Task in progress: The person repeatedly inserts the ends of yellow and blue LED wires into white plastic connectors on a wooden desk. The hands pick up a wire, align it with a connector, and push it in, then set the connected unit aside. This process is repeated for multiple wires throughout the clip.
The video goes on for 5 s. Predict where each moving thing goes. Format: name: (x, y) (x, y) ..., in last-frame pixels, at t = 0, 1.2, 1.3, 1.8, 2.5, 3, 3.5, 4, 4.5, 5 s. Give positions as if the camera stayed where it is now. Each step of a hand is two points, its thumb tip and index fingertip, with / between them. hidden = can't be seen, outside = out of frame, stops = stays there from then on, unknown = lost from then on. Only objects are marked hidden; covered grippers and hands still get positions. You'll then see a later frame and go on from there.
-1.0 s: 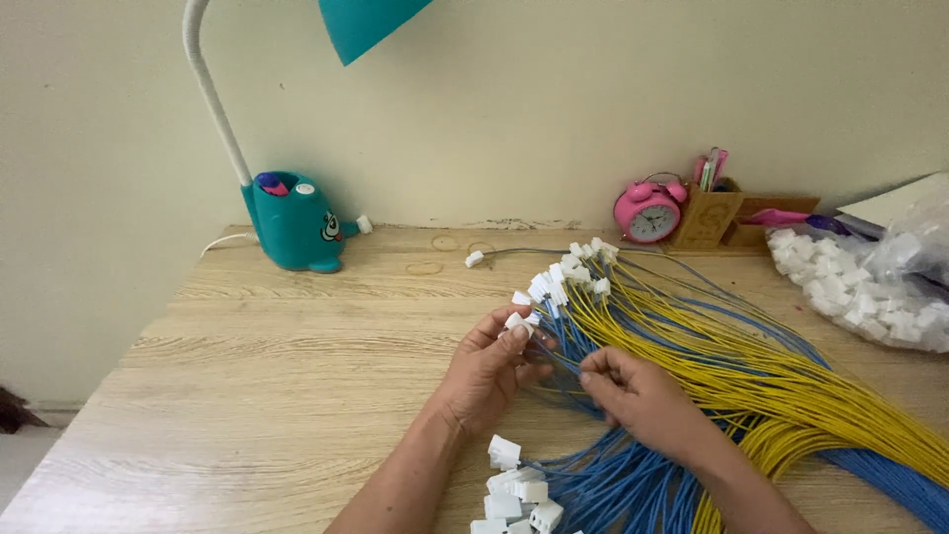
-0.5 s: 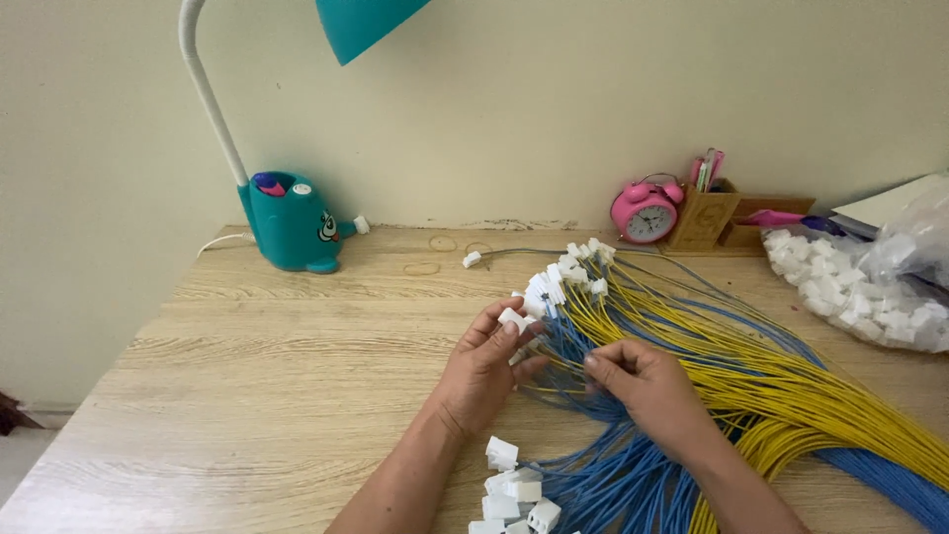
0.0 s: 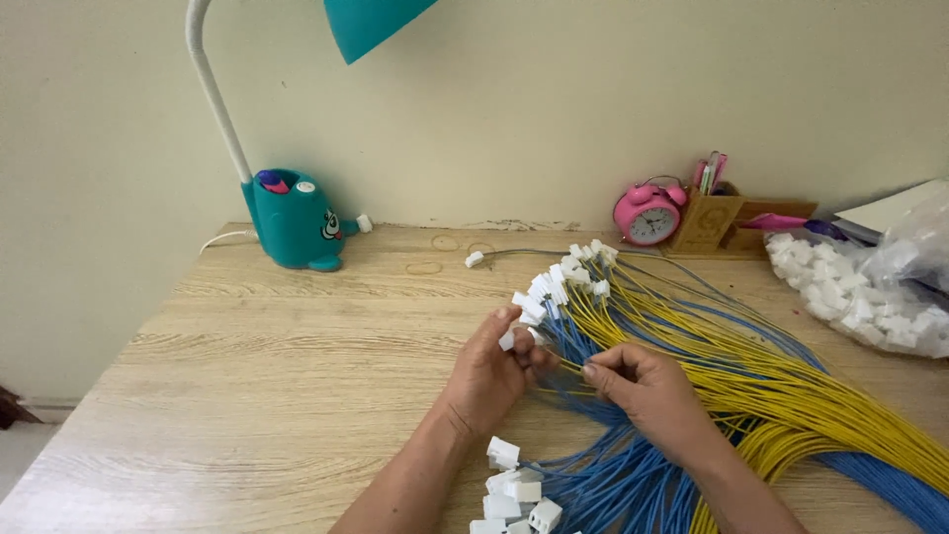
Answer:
yellow wire with metal terminal: hidden outside outside outside (580, 349) (582, 352) (582, 353) (586, 342) (585, 355) (582, 356)
left hand: (507, 310)/(515, 316) (534, 323)/(538, 310) (534, 323)/(540, 312) (535, 325)/(541, 312) (534, 326)/(536, 320) (542, 331)/(541, 316) (547, 330)/(541, 332) (534, 325)/(538, 318) stops
right hand: (586, 372)/(586, 376) outside outside (658, 523)/outside (591, 358)/(595, 363) (590, 358)/(594, 376) (597, 351)/(594, 364) (600, 354)/(591, 355) (600, 360)/(617, 387) (596, 362)/(617, 386)

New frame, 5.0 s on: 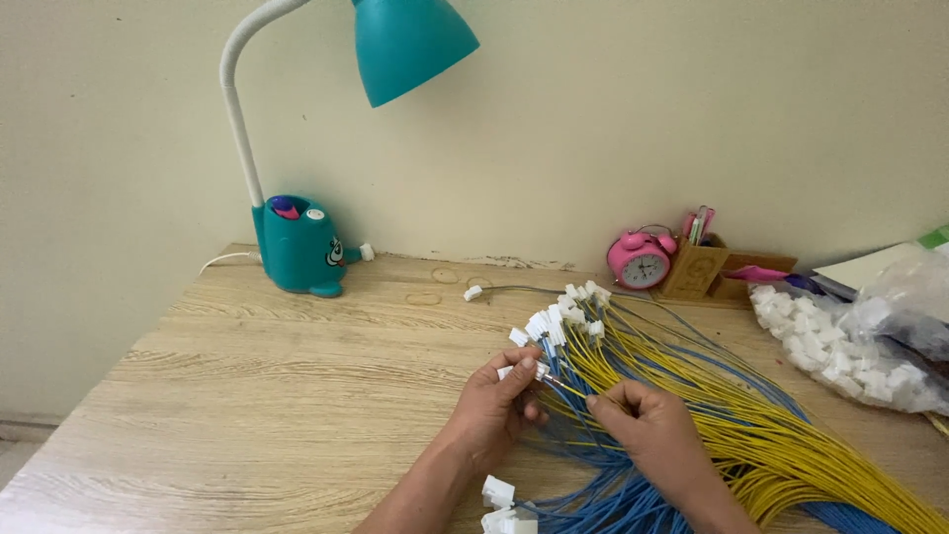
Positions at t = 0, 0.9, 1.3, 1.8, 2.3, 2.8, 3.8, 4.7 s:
left hand: (535, 360)/(537, 356) (534, 360)/(533, 360) (534, 363)/(532, 358) (535, 362)/(532, 360) (535, 365)/(531, 362) (538, 364)/(538, 356) (550, 376)/(546, 366) (550, 381)/(546, 370)
right hand: (590, 400)/(611, 425) (586, 402)/(607, 427) (589, 399)/(602, 422) (590, 398)/(604, 424) (590, 399)/(599, 418) (592, 394)/(602, 418) (588, 397)/(603, 422) (585, 399)/(587, 418)

